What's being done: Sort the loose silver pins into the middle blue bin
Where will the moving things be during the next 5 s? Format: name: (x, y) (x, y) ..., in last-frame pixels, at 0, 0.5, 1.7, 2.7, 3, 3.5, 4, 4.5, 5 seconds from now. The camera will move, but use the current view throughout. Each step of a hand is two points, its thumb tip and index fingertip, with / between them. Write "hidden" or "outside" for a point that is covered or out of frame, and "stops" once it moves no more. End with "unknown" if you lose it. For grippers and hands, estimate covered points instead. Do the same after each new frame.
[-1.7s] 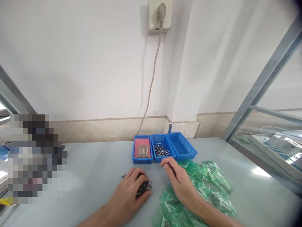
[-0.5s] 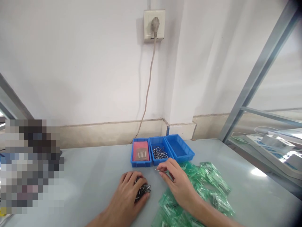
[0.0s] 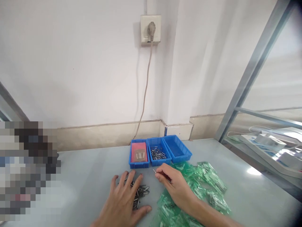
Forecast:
silver pin: (155, 172) (155, 171) (156, 166) (155, 166) (156, 165) (156, 164) (157, 161) (156, 165) (157, 163)
left hand: (148, 207)/(143, 178) (145, 199)/(140, 181) (142, 192)/(143, 185) (143, 194)/(146, 184) (143, 193)/(146, 184) (143, 194)/(147, 183) (143, 193)/(145, 183) (144, 198)/(145, 181) (144, 197)/(144, 181)
right hand: (157, 172)/(159, 180) (157, 172)/(159, 180) (159, 170)/(158, 173) (159, 168)/(158, 172) (161, 166)/(157, 170) (161, 166)/(161, 168) (161, 163)/(157, 168) (158, 167)/(161, 171) (160, 166)/(160, 170)

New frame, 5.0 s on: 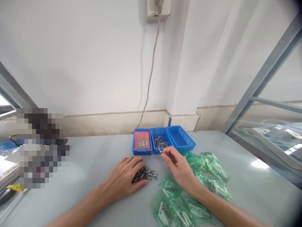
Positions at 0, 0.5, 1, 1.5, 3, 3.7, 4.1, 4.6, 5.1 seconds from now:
silver pin: hidden hidden hidden hidden hidden (151, 171) (151, 169) (151, 168) (154, 165)
right hand: (163, 153)/(163, 157) (163, 153)/(161, 156) (162, 155)/(163, 157) (163, 152)/(160, 156) (164, 148)/(159, 149) (154, 171)/(155, 174) (154, 168)/(153, 173) (155, 165)/(155, 170) (159, 159)/(160, 165)

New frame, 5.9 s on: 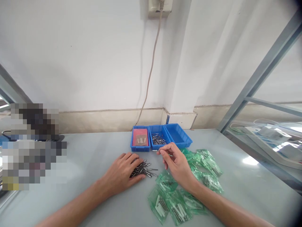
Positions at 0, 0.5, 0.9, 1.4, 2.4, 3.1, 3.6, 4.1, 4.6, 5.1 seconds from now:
silver pin: (156, 151) (155, 150) (160, 149) (161, 153) (160, 150) (152, 148) (160, 143) hidden hidden hidden
right hand: (162, 149)/(161, 153) (161, 149)/(159, 149) (161, 149)/(160, 151) (156, 153)/(158, 157) (158, 150)/(155, 152) (154, 150)/(155, 152) (161, 143)/(163, 154) (160, 144)/(157, 143) (151, 164)/(154, 166) (152, 160)/(153, 164)

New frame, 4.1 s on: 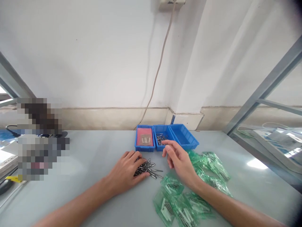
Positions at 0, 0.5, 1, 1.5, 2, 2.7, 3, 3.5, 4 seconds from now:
silver pin: hidden (153, 165) (155, 162) (158, 156) (157, 154) (161, 155) (162, 149) (159, 152) hidden
right hand: (166, 145)/(162, 144) (156, 165)/(158, 167) (158, 161)/(159, 165) (161, 156)/(159, 160) (164, 154)/(157, 155) (161, 155)/(164, 157) (165, 149)/(162, 155) (162, 154)/(164, 157) (163, 149)/(161, 146)

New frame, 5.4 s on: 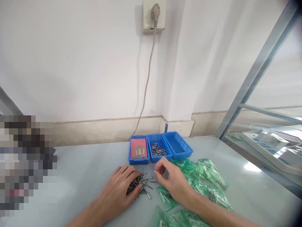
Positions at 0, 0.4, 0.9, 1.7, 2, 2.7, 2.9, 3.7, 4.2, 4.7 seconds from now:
silver pin: (156, 172) (157, 162) (156, 165) (155, 163) (157, 170) (158, 157) (158, 156) (160, 157) (159, 157) (161, 158)
left hand: (139, 184)/(141, 179) (139, 184)/(141, 178) (139, 184)/(141, 178) (139, 184)/(141, 178) (140, 185)/(141, 178) (141, 187)/(142, 177) (141, 187)/(142, 176) (143, 188)/(142, 173) (149, 212)/(147, 174) (145, 194)/(148, 176)
right hand: (157, 171)/(158, 173) (159, 163)/(152, 161) (158, 164)/(158, 169) (158, 161)/(159, 167) (159, 160)/(164, 175) (160, 157)/(158, 162) (159, 154)/(157, 160) (161, 158)/(161, 162) (162, 158)/(160, 164) (160, 160)/(163, 163)

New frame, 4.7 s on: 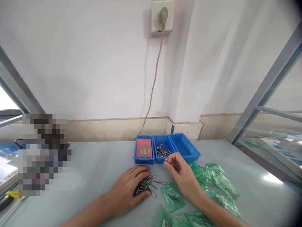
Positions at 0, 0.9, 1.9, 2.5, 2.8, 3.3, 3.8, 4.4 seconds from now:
silver pin: (166, 160) (164, 159) (159, 162) hidden hidden hidden hidden hidden
silver pin: hidden hidden hidden (153, 177) (153, 177) (153, 175) (161, 171) (161, 166)
left hand: (149, 193)/(153, 175) (147, 200)/(150, 172) (148, 196)/(154, 177) (148, 195)/(154, 177) (147, 193)/(151, 176) (148, 190)/(150, 176) (147, 190)/(153, 178) (148, 195)/(155, 182)
right hand: (165, 161)/(168, 165) (165, 161)/(165, 164) (166, 162)/(161, 164) (167, 153)/(165, 156) (155, 180)/(156, 172) (158, 174)/(158, 179) (162, 172)/(165, 176) (161, 169)/(158, 165)

